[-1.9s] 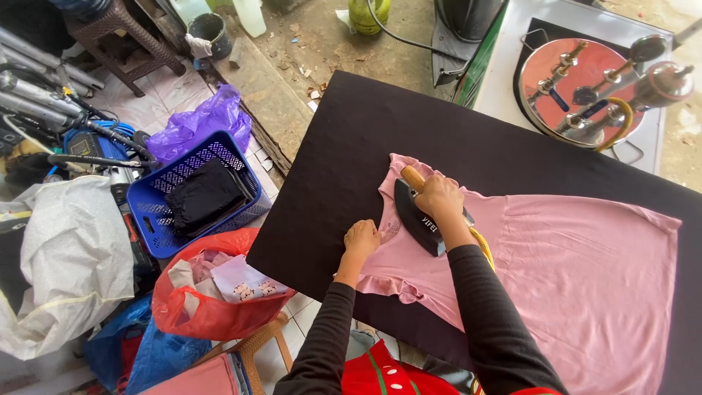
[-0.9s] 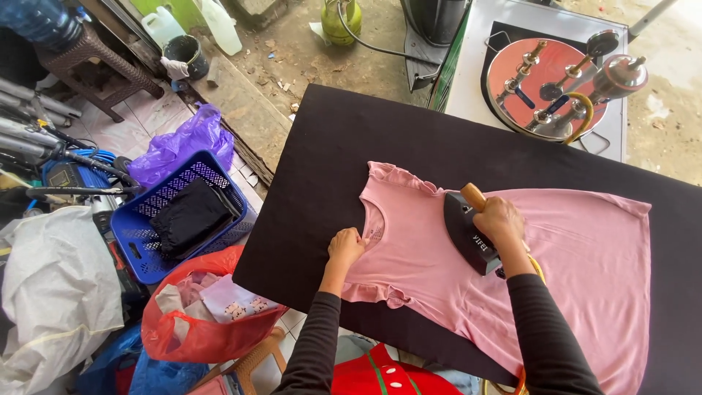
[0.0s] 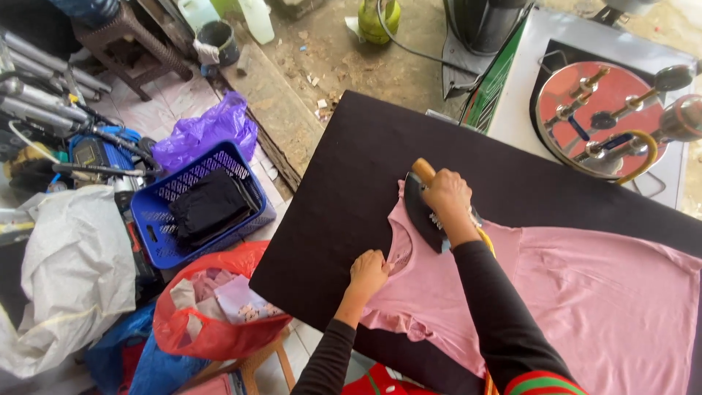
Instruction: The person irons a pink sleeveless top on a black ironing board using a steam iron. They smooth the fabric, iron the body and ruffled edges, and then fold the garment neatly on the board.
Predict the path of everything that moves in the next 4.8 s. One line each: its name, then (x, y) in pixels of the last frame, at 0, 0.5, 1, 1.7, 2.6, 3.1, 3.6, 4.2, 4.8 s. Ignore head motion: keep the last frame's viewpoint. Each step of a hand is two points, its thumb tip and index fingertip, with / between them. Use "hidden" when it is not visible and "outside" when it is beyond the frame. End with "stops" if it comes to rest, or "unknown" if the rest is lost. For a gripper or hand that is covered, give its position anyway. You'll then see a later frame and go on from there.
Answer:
pink sleeveless ruffled top: (518, 291) (521, 295) (517, 316) (527, 316) (514, 313) (507, 308) (505, 305) (508, 307) (503, 301)
black steam iron with wooden handle: (432, 206) (442, 213) (487, 255) (505, 290) (544, 269) (692, 303) (640, 280) (689, 293) (701, 277)
left hand: (386, 265)/(380, 269) (388, 261)/(382, 264) (388, 263)/(382, 266) (390, 263)/(382, 268) (391, 213)/(383, 215) stops
right hand: (434, 191)/(439, 186) (445, 196)/(450, 191) (497, 246)/(500, 240) (516, 277)/(520, 272) (564, 261)/(563, 255) outside (672, 273)/(669, 271) outside outside

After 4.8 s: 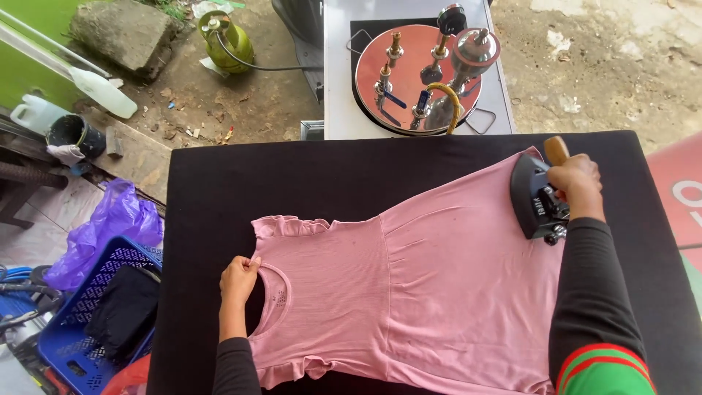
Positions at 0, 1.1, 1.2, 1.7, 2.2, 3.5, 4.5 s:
pink sleeveless ruffled top: (400, 293) (406, 295) (406, 294) (404, 294) (400, 294) (409, 253) (409, 264)
black steam iron with wooden handle: (541, 195) (580, 282) (605, 286) (625, 287) stops
left hand: (258, 258)/(253, 269) (261, 257)/(255, 270) (260, 258)/(255, 270) (262, 253)/(257, 266) (249, 247)/(249, 255) (256, 311)/(257, 315) (338, 327)/(348, 329)
right hand: (560, 179)/(566, 176) (604, 271)/(619, 266) (633, 280)/(648, 275) (632, 256)/(649, 225) (542, 239)/(531, 253) (560, 329)/(590, 342) (407, 347)/(395, 330)

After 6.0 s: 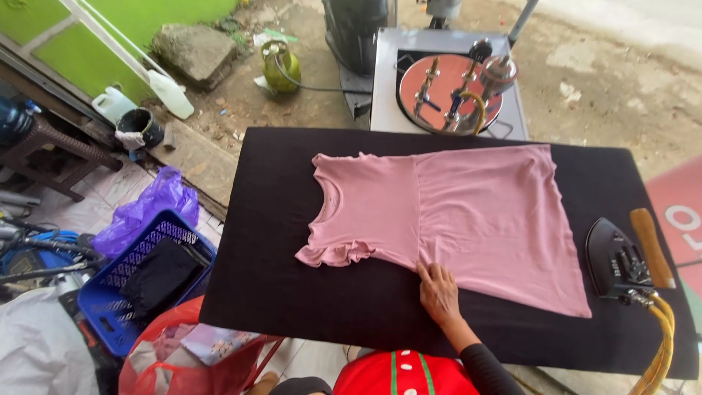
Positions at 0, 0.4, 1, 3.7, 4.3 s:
pink sleeveless ruffled top: (437, 216) (432, 218) (426, 216) (409, 198) (398, 207)
black steam iron with wooden handle: (621, 259) (621, 259) (621, 259) (536, 224) (368, 225)
right hand: (424, 283)/(417, 265) (397, 286)/(398, 284) (360, 282)/(353, 272) (528, 216)/(538, 210) (357, 214)/(361, 209)

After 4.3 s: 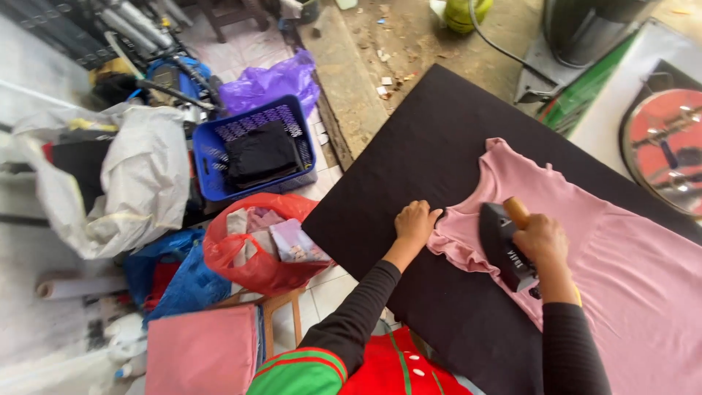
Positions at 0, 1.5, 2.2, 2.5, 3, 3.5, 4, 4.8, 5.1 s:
pink sleeveless ruffled top: (587, 263) (593, 278) (600, 276) (601, 280) (600, 282) (603, 289) (614, 288) stops
black steam iron with wooden handle: (510, 244) (481, 231) (484, 228) (478, 259) (467, 252) (466, 303) (608, 317) (548, 313) (532, 268)
left hand: (439, 210)/(427, 212) (453, 261)/(450, 261) (459, 273)/(456, 272) (421, 240)/(416, 228) (413, 240)/(415, 243) (403, 227)/(407, 228) (429, 240)/(420, 240) (448, 220)/(440, 211) (439, 208)/(432, 211)
right hand: (524, 236)/(525, 230) (492, 215)/(492, 208) (493, 214)/(491, 208) (485, 245)/(484, 239) (465, 236)/(467, 230) (451, 303)/(454, 297) (619, 310)/(615, 300) (543, 303)/(541, 298) (529, 250)/(524, 244)

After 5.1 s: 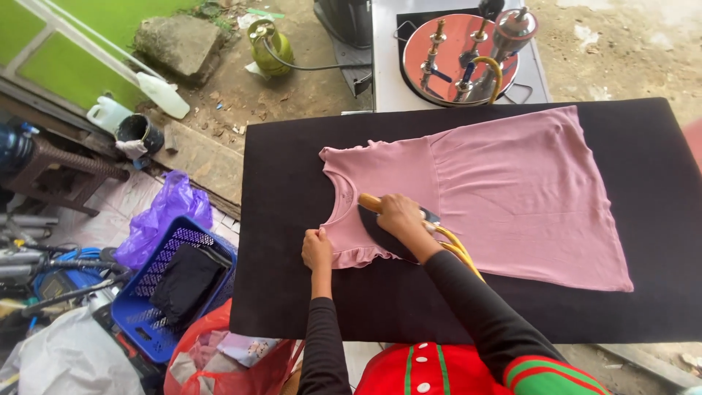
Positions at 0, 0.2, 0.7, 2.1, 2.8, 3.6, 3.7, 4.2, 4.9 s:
pink sleeveless ruffled top: (455, 197) (453, 197) (456, 198) (459, 196) (463, 198) (466, 193) (466, 194) (471, 214) (461, 240)
black steam iron with wooden handle: (393, 227) (405, 218) (600, 234) (595, 219) (535, 246) (663, 228) stops
left hand: (321, 228)/(320, 234) (322, 226)/(321, 232) (317, 228)/(317, 237) (315, 227)/(315, 237) (317, 225)/(316, 231) (328, 242)/(321, 243) (331, 245)/(331, 248) (309, 261)/(311, 263) (307, 192)/(312, 194)
right hand: (386, 215)/(385, 211) (399, 203)/(397, 202) (622, 220)/(639, 217) (622, 206)/(620, 205) (542, 233)/(535, 231) (665, 223)/(691, 197) (622, 258)/(635, 260) outside (626, 137)/(622, 137)

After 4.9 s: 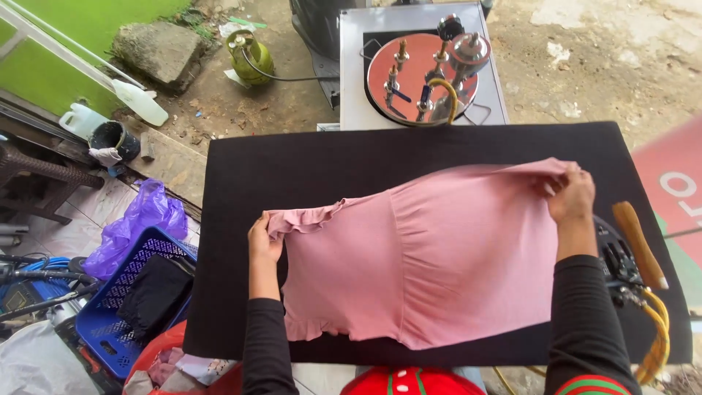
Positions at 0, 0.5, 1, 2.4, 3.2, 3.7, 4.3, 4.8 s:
pink sleeveless ruffled top: (417, 261) (406, 228) (408, 229) (418, 244) (412, 239) (415, 232) (412, 235) (412, 239)
left hand: (267, 211)/(271, 213) (276, 214)/(268, 209) (281, 279)/(280, 287) (281, 290)/(281, 286) (337, 184)/(341, 179) (387, 165)/(385, 169) (395, 169)/(389, 167) (295, 201)/(283, 201)
right hand: (572, 164)/(569, 163) (528, 171)/(548, 163) (545, 262)/(550, 272) (584, 310)/(600, 322) (540, 153)/(535, 160) (532, 123)/(539, 120) (519, 130)/(537, 116) unknown

